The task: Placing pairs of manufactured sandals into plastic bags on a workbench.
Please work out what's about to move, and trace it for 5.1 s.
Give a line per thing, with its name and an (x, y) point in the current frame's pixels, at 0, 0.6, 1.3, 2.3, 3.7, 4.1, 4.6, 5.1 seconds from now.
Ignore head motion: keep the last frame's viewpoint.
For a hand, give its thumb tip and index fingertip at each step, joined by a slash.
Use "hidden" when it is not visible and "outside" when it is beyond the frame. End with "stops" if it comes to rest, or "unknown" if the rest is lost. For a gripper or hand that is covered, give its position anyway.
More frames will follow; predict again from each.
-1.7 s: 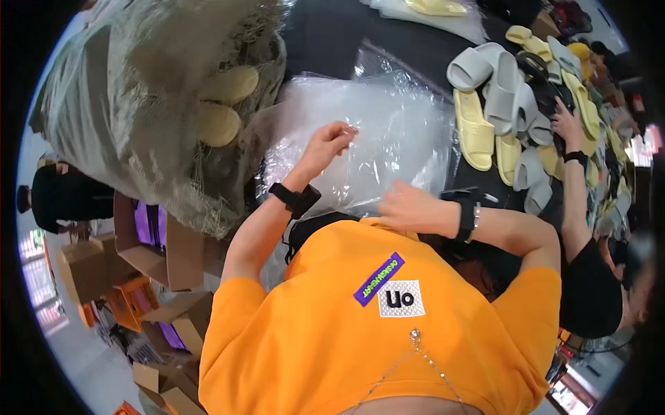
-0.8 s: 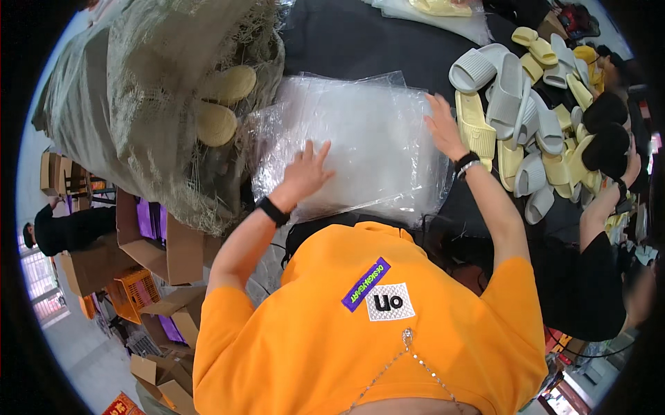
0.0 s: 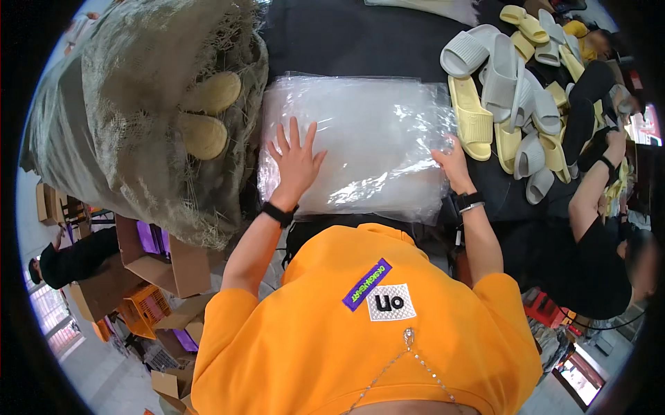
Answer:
stack of clear plastic bags: (356, 146) (347, 147) stops
left hand: (322, 151)/(313, 123) (273, 137)/(257, 129) (327, 77)/(319, 67) (303, 16)/(336, 23) (213, 31)/(223, 14) (241, 79)/(251, 69) (267, 171)/(258, 155) (268, 174)/(255, 152)
right hand: (432, 153)/(441, 137) (417, 146)/(429, 139) (390, 88)/(395, 78) (352, 114)/(351, 96) (283, 227)/(269, 146) (375, 186)/(377, 151) (437, 162)/(438, 156) (442, 159)/(441, 156)

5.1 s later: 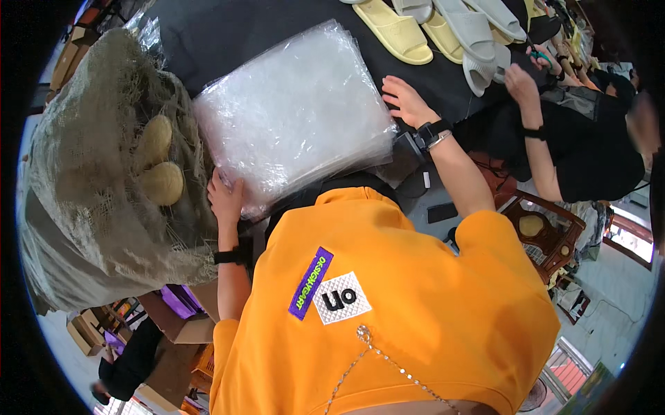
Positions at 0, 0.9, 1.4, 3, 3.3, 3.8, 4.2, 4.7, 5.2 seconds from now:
left hand: (236, 182)/(215, 170) (361, 89)/(380, 40) (389, 90)/(401, 76) (406, 100)/(401, 97) (396, 135)/(385, 107) (355, 89)/(368, 53) (362, 100)/(386, 62) (352, 89)/(325, 40) (376, 160)/(367, 65)
right hand: (385, 79)/(385, 78) outside outside outside outside outside outside outside (212, 15)/(193, 10)

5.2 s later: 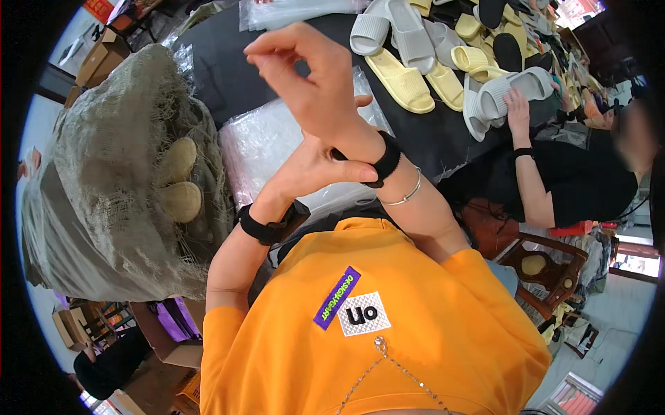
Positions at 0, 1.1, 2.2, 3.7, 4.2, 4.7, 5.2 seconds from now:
left hand: (379, 184)/(375, 111) (343, 131)/(346, 100) (383, 172)/(389, 158) (169, 86)/(187, 62) (158, 77)/(168, 59) (175, 75)/(181, 57) (206, 58)/(204, 39)
right hand: (265, 57)/(253, 50) (354, 3)/outside (350, 14)/(346, 8) (262, 110)/(252, 112) (229, 190)/(218, 174) (247, 216)/(220, 191) (245, 234)/(209, 205)

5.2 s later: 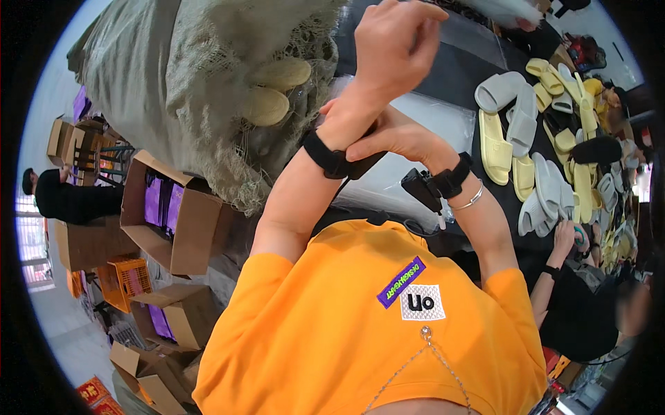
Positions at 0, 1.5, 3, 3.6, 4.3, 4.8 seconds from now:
stack of clear plastic bags: (395, 162) (395, 162) (393, 150) (388, 147) stops
left hand: (435, 20)/(445, 9) outside (362, 152)/(371, 123) (342, 196)/(368, 167) (361, 183)/(376, 159) (387, 124)/(394, 97)
right hand: (347, 158)/(325, 116) (399, 157)/(375, 136) (445, 171)/(461, 150) (425, 172)/(440, 143) (394, 222)/(399, 188) (391, 225)/(396, 189)

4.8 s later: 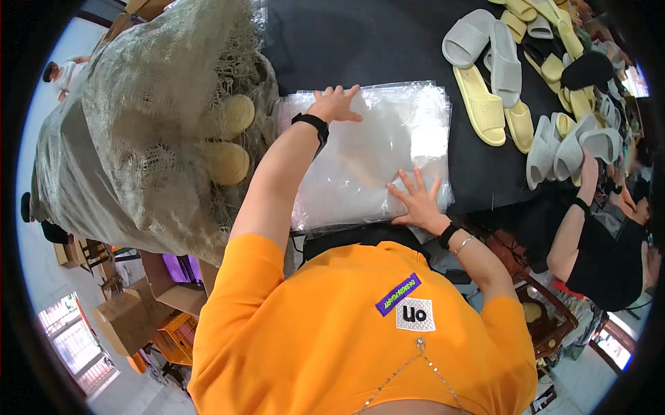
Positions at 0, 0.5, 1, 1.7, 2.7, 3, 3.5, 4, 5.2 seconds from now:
stack of clear plastic bags: (366, 156) (369, 148) (361, 163) (359, 162) (352, 168) stops
pair of pale yellow sandals: (226, 141) (226, 141) (226, 141) (226, 141) (226, 141) (236, 121) (226, 102) (265, 106) (383, 104)
single clear plastic bag: hidden hidden hidden hidden hidden hidden (211, 80) (260, 87) (358, 108)
left hand: (358, 122)/(355, 88) (356, 122)/(346, 92) (360, 162)/(378, 130) (343, 232)/(370, 200) (355, 191)/(368, 170) (255, 128)/(242, 109) (187, 82)/(207, 71) (239, 83)/(253, 78) (269, 97)/(284, 90)
right hand: (396, 223)/(390, 187) (415, 190)/(428, 154) (409, 205)/(423, 170) (415, 208)/(425, 173) (421, 214)/(403, 200) (402, 192)/(396, 170) (393, 157)/(395, 130) (339, 152)/(353, 114) (415, 130)/(410, 119)

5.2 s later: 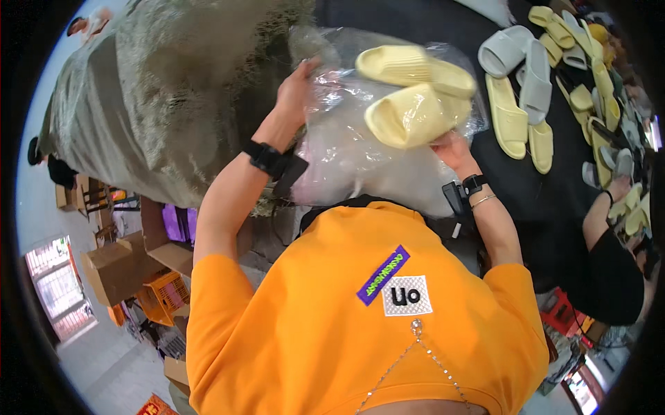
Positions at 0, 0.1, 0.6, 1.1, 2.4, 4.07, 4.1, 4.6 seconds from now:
pair of pale yellow sandals: (416, 93) (405, 96) (411, 90) (422, 104) (420, 111) (352, 108) (345, 107) (317, 110)
single clear plastic bag: (390, 93) (391, 102) (404, 101) (420, 130) (471, 168) (413, 147) (412, 147) (401, 140)
left hand: (306, 63)/(321, 61) (301, 79)/(312, 77) (316, 91)/(309, 55) (412, 191)/(416, 182) (424, 117)/(430, 109) (364, 117)/(356, 106) (356, 114)/(347, 104) (330, 107)/(320, 100)
right hand: (441, 127)/(437, 116) (445, 138)/(444, 119) (461, 109)/(454, 103) (454, 152)/(459, 140) (472, 187)/(495, 154) (470, 135)/(464, 137) (470, 134)/(465, 136) (446, 196)/(443, 179)

